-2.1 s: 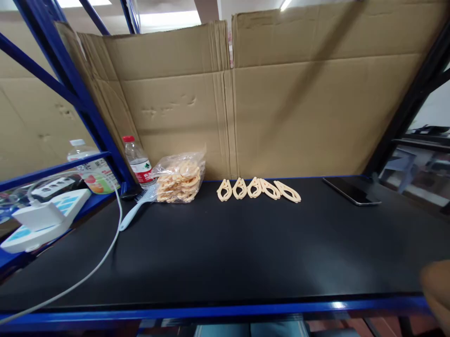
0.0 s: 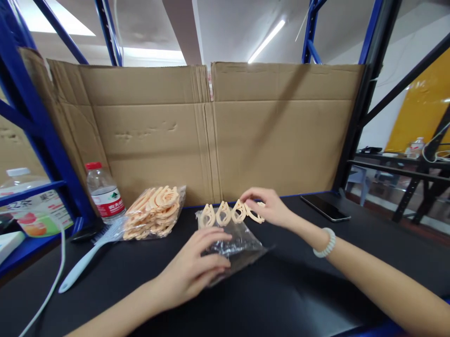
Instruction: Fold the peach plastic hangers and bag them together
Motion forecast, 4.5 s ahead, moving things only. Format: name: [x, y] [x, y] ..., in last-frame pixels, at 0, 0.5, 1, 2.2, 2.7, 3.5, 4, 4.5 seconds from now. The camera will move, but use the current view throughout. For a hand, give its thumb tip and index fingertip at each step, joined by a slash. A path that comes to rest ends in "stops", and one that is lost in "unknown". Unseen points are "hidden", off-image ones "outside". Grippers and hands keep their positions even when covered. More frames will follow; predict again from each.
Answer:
clear plastic bag: [233, 245] [235, 260] [231, 260] [242, 261] [238, 249] [240, 255] [237, 253] [239, 246]
folded peach plastic hanger: [272, 214] [272, 213] [275, 222] [310, 302] [243, 284] [238, 294] [256, 298] [238, 274]
left hand: [218, 266]/[231, 268] [218, 259]/[227, 263] [216, 275]/[230, 259] [229, 298]/[246, 288] [226, 301]/[248, 279] [226, 306]/[247, 265] [234, 302]/[245, 264] [229, 303]/[244, 259]
right hand: [248, 203]/[241, 204] [270, 205]/[260, 202] [289, 216]/[274, 217] outside outside/[246, 333] outside/[233, 326] outside [236, 317]/[237, 313]

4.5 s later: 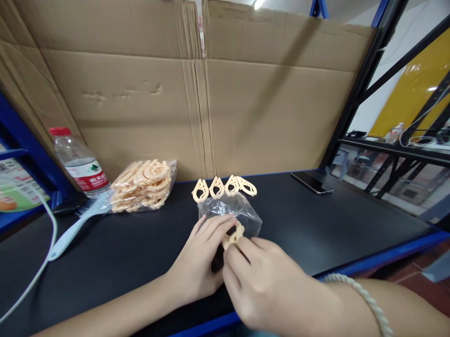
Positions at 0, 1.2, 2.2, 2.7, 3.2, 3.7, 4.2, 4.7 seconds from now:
clear plastic bag: [231, 217] [239, 232] [237, 235] [235, 232] [240, 227] [235, 221] [241, 234] [241, 235]
folded peach plastic hanger: [233, 235] [242, 215] stops
folded peach plastic hanger: [246, 186] [247, 187] [269, 229] [250, 223] [233, 218] [218, 213] stops
folded peach plastic hanger: [232, 186] [232, 186] [232, 186] [232, 186] [232, 186] [232, 186] [231, 188] [258, 195]
left hand: [223, 260]/[238, 224] [225, 257]/[242, 236] [227, 266]/[240, 238] [227, 264]/[240, 237] [227, 264]/[239, 226] [224, 265]/[239, 226] [225, 267]/[243, 235] [226, 265]/[244, 235]
right hand: [232, 268]/[232, 265] [250, 184]/[238, 181] [293, 266]/[275, 246] unknown

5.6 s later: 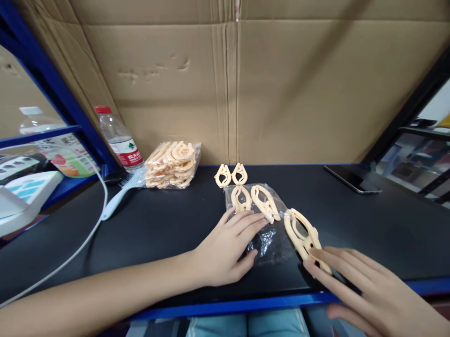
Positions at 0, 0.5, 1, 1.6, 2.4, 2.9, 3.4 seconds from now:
folded peach plastic hanger: [306, 240] [296, 248] [283, 259] [261, 207] [261, 203] stops
folded peach plastic hanger: [240, 174] [240, 174] [240, 174] [240, 174] [255, 175] [266, 176] hidden
left hand: [249, 254]/[268, 225] [251, 259]/[265, 227] [248, 260]/[263, 220] [248, 258]/[266, 219] [249, 256]/[266, 222] [249, 255]/[269, 223] [247, 253]/[263, 212]

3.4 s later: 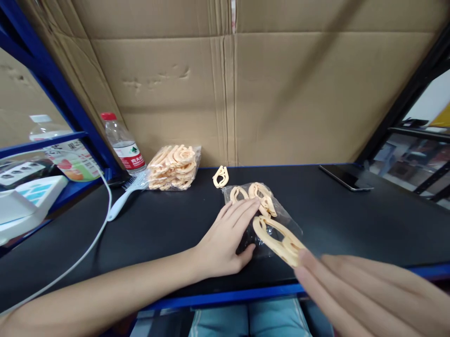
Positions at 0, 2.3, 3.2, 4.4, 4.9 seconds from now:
clear plastic bag: [263, 217] [259, 215] [256, 215] [249, 207] [251, 203]
folded peach plastic hanger: [221, 177] [273, 246] [257, 196] stops
left hand: [249, 244]/[263, 206] [246, 243]/[262, 204] [217, 234]/[233, 218] [228, 227]/[229, 224] [230, 220]/[229, 225]

